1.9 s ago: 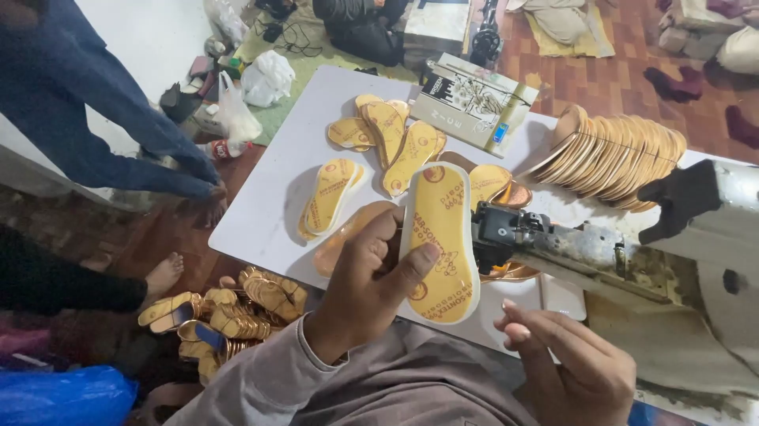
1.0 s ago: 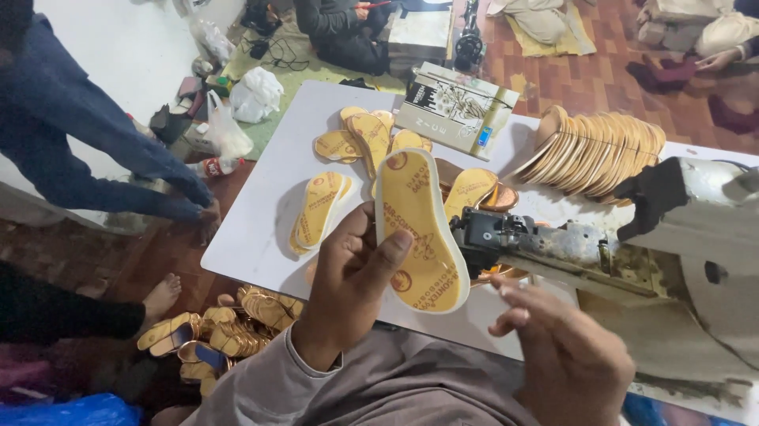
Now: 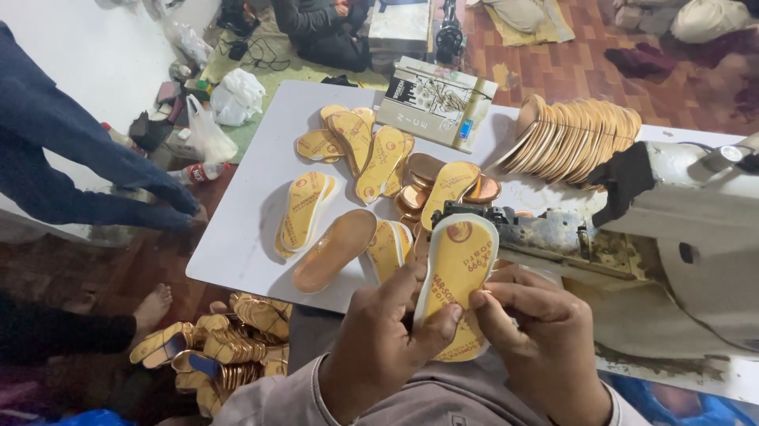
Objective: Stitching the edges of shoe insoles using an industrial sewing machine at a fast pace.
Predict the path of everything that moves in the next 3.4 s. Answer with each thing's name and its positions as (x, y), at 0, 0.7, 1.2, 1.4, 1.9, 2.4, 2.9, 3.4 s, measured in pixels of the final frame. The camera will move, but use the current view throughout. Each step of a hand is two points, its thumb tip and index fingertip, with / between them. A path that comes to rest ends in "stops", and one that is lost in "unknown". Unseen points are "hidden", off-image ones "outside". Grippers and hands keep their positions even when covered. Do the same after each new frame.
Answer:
yellow printed insole with white foam edge: (455, 288) (469, 225) (473, 222) (471, 218) (459, 198) (435, 206) (445, 213) (449, 228)
left hand: (454, 312)/(449, 280) (466, 222)/(465, 212) (476, 223)/(449, 185) (470, 210)/(453, 194) (459, 190)/(442, 198) (449, 211)/(414, 243) (466, 204)/(459, 171) (478, 208)/(475, 206)
right hand: (476, 297)/(479, 300) (633, 200)/(717, 98) (628, 192)/(688, 93) (631, 193)/(683, 100) (636, 190)/(689, 105) stops

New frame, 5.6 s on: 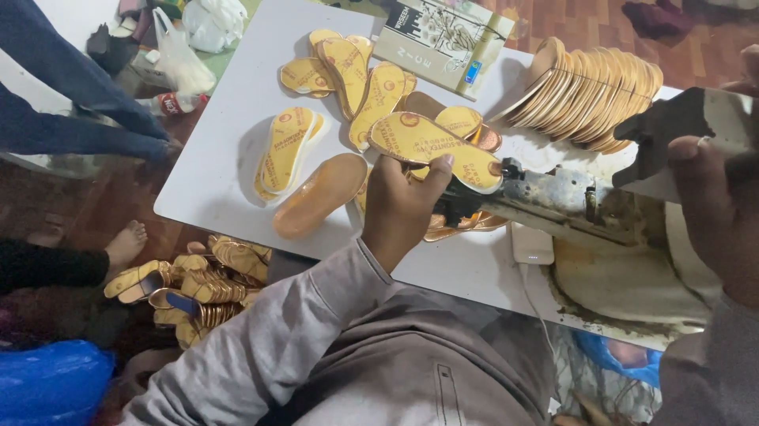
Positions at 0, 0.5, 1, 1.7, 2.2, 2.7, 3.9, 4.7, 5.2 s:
yellow printed insole with white foam edge: (435, 151) (463, 170) (443, 201) (476, 183) (443, 211) (473, 288) (447, 304) (421, 287) (451, 140)
left hand: (446, 158)/(434, 156) (484, 161)/(476, 151) (490, 159)/(467, 164) (483, 178)/(457, 149) (455, 188)/(479, 196) (498, 248)/(503, 227) (489, 271)/(490, 265) (433, 324)/(442, 330) (332, 209)/(334, 179)

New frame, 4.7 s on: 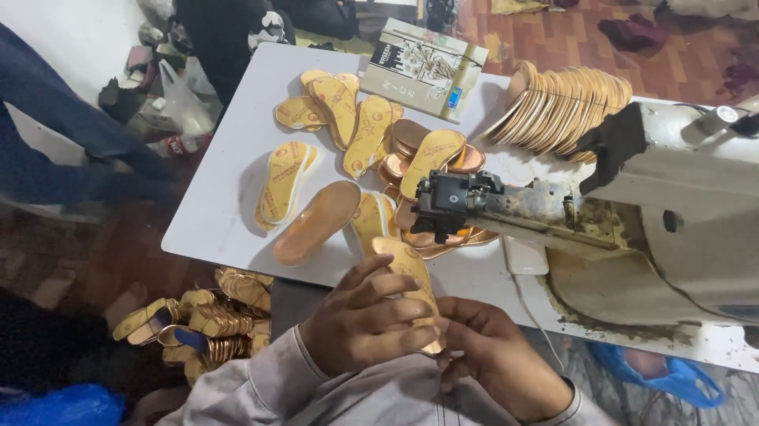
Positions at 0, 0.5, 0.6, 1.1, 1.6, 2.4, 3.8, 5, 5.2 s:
yellow printed insole with white foam edge: (409, 293) (433, 156) stops
copper-brown insole cover: (317, 222) (324, 210) (323, 208) (319, 210) hidden hidden hidden hidden hidden
yellow printed insole with white foam edge: (371, 221) (371, 221) (371, 221) (368, 255) (321, 231) (451, 264) (462, 197) (468, 261) (474, 257)
left hand: (422, 328)/(431, 333) (328, 230)/(328, 201) (319, 217)/(326, 195) (326, 225)/(333, 212) (307, 227)/(309, 206) (438, 272)/(421, 273) (451, 195)/(452, 193) (446, 281)/(455, 233) (447, 288)/(447, 252)
right hand: (444, 314)/(411, 310) (444, 287)/(441, 297) (447, 292)/(438, 292) (372, 260)/(371, 271) (405, 270)/(408, 259) (483, 272)/(430, 265) unknown

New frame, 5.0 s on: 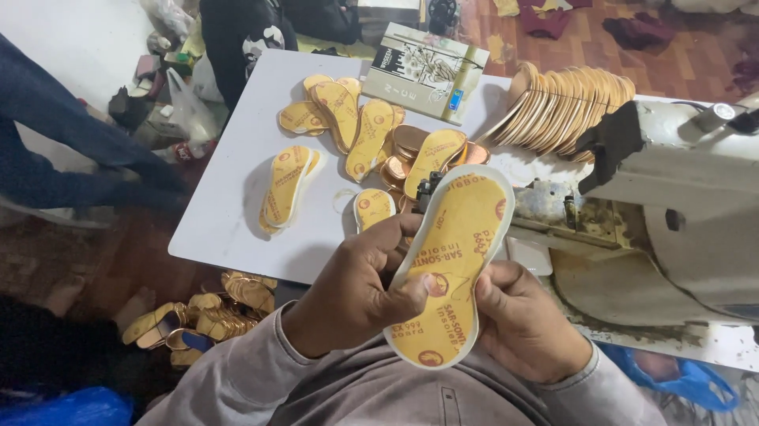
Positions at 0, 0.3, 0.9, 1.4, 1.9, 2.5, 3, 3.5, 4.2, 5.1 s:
yellow printed insole with white foam edge: (452, 267) (458, 263) (452, 230) (455, 203) (456, 190) (432, 157) (411, 177) (437, 192) (448, 228) (453, 163)
left hand: (436, 287)/(448, 239) (438, 293)/(440, 258) (440, 242)/(434, 211) (455, 197)/(430, 199) (457, 184)/(438, 173) (435, 154)/(420, 165) (426, 179)/(377, 162) (461, 175)/(457, 173) (455, 206)/(409, 214) (454, 157)/(441, 164)
right hand: (478, 284)/(438, 273) (474, 289)/(471, 285) (494, 246)/(487, 236) (621, 177)/(709, 63) (611, 154)/(669, 70) (619, 150)/(659, 84) (621, 150)/(657, 84) (616, 150)/(659, 93) (618, 145)/(659, 89) (618, 143)/(662, 94)

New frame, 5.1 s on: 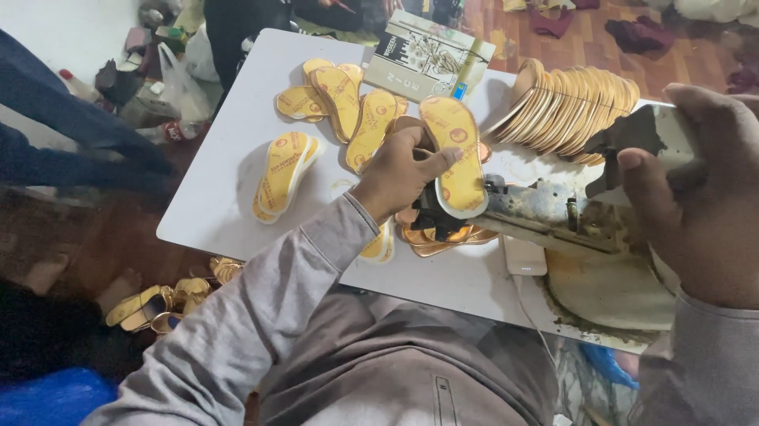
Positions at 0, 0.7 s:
yellow printed insole with white foam edge: (455, 157) (416, 167)
left hand: (457, 152)/(443, 158) (433, 173)/(364, 153)

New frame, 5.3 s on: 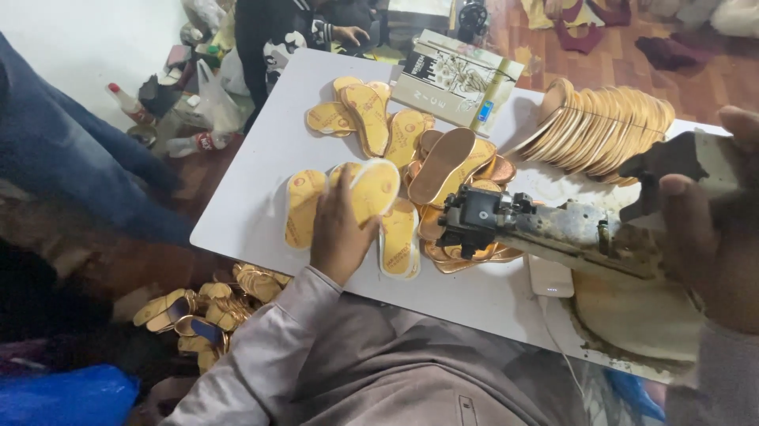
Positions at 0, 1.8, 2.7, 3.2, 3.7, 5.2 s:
yellow printed insole with white foam edge: (365, 199) (492, 218) (493, 187) (454, 179) (453, 186) (483, 196)
left hand: (376, 218)/(349, 164) (491, 210)/(476, 201) (492, 183)/(477, 181) (467, 190)/(444, 194) (465, 198)/(386, 160) (485, 185)/(473, 175)
right hand: (679, 176)/(722, 118) (721, 215)/outside (674, 184)/(748, 108) (680, 187)/(742, 113) (680, 186)/(734, 119) (672, 181)/(735, 117)

